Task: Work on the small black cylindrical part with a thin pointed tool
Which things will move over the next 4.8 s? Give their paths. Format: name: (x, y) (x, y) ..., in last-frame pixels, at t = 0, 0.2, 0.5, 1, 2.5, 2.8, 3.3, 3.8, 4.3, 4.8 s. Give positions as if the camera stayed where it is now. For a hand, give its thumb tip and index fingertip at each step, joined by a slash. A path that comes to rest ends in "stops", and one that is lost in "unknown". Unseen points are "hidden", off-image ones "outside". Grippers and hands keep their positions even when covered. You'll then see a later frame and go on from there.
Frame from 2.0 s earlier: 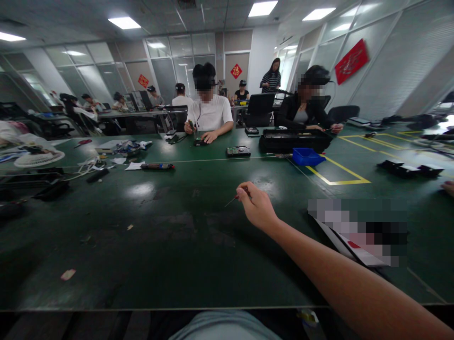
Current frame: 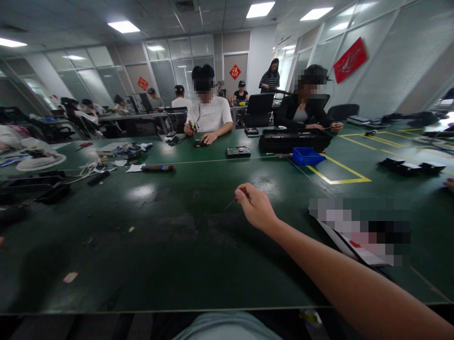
thin red-handled screwdriver: (235, 198) (235, 199) (235, 201) (248, 195) (237, 197) (237, 197) (241, 193) (236, 195) stops
black cylindrical part with silver rim: hidden (51, 207) (158, 192) (229, 210) (217, 204) stops
right hand: (237, 191)/(236, 196) (237, 191)/(236, 196) (238, 192)/(237, 197) (260, 177)/(254, 186) (239, 193)/(236, 192) (241, 191)/(238, 188) (249, 179)/(245, 186) (239, 188)/(243, 193) (240, 194)/(236, 194) (241, 191)/(235, 190)

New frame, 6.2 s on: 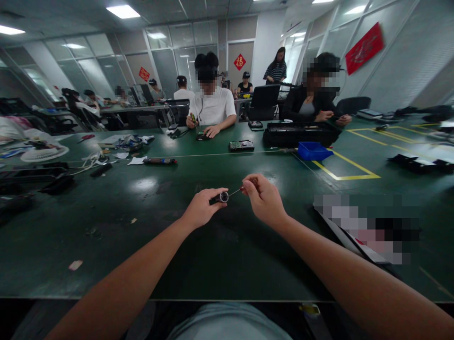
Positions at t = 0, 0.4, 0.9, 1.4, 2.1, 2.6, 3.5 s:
left hand: (225, 204)/(229, 190) (225, 205)/(229, 190) (226, 204)/(229, 190) (224, 203)/(228, 189) (225, 204)/(229, 191) (224, 205)/(228, 192) (232, 198)/(232, 194)

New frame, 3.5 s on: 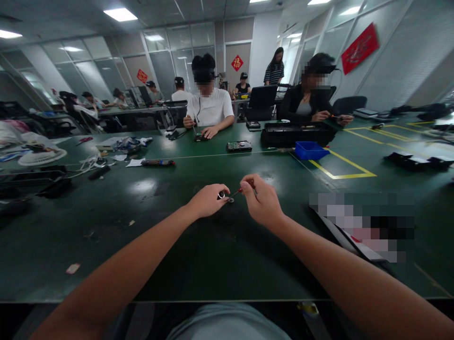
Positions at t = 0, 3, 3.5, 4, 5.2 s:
black cylindrical part with silver rim: hidden hidden hidden (56, 194) (222, 200)

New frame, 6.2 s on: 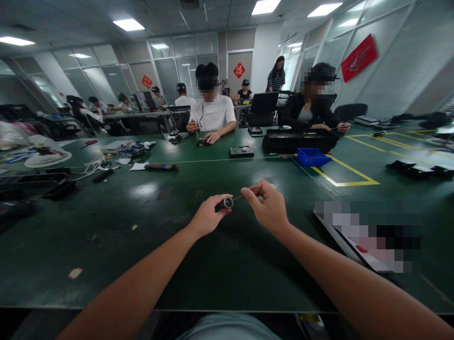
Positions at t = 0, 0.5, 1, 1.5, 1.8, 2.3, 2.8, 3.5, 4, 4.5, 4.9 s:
right hand: (243, 188)/(249, 196) (247, 189)/(244, 195) (246, 189)/(241, 188) (247, 187)/(244, 188) (253, 180)/(248, 186) (254, 183)/(249, 187) (248, 186)/(245, 189) (246, 187)/(243, 191) (249, 185)/(247, 190) (253, 184)/(249, 187) (246, 187)/(244, 191)

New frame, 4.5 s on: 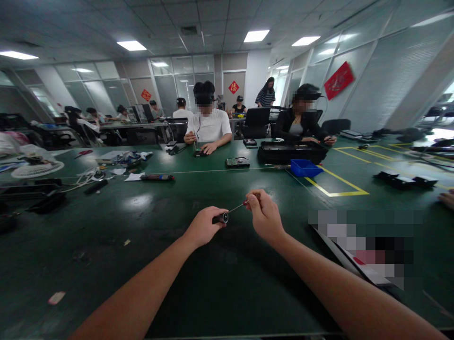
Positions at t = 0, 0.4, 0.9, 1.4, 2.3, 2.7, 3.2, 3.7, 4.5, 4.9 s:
thin red-handled screwdriver: (243, 204) (239, 208) (241, 207) (240, 209) (238, 209) (238, 210) (237, 211) (237, 209) (239, 209) (241, 209)
black cylindrical part with silver rim: (221, 218) (221, 218) (222, 221) (221, 221) (221, 219) (219, 219) (218, 216) (220, 216) (219, 218) (216, 210)
left hand: (224, 224)/(230, 213) (224, 225)/(230, 213) (223, 227)/(230, 216) (224, 227)/(229, 216) (224, 227)/(229, 214) (223, 227)/(227, 214) (222, 223)/(225, 211) (223, 223)/(227, 211) (223, 225)/(228, 213) (221, 216)/(221, 205)
right hand: (250, 195)/(246, 199) (244, 199)/(242, 203) (246, 198)/(244, 202) (243, 201)/(241, 204) (241, 203)/(239, 204) (242, 202)/(240, 205) (241, 202)/(239, 206) (243, 203)/(240, 205) stops

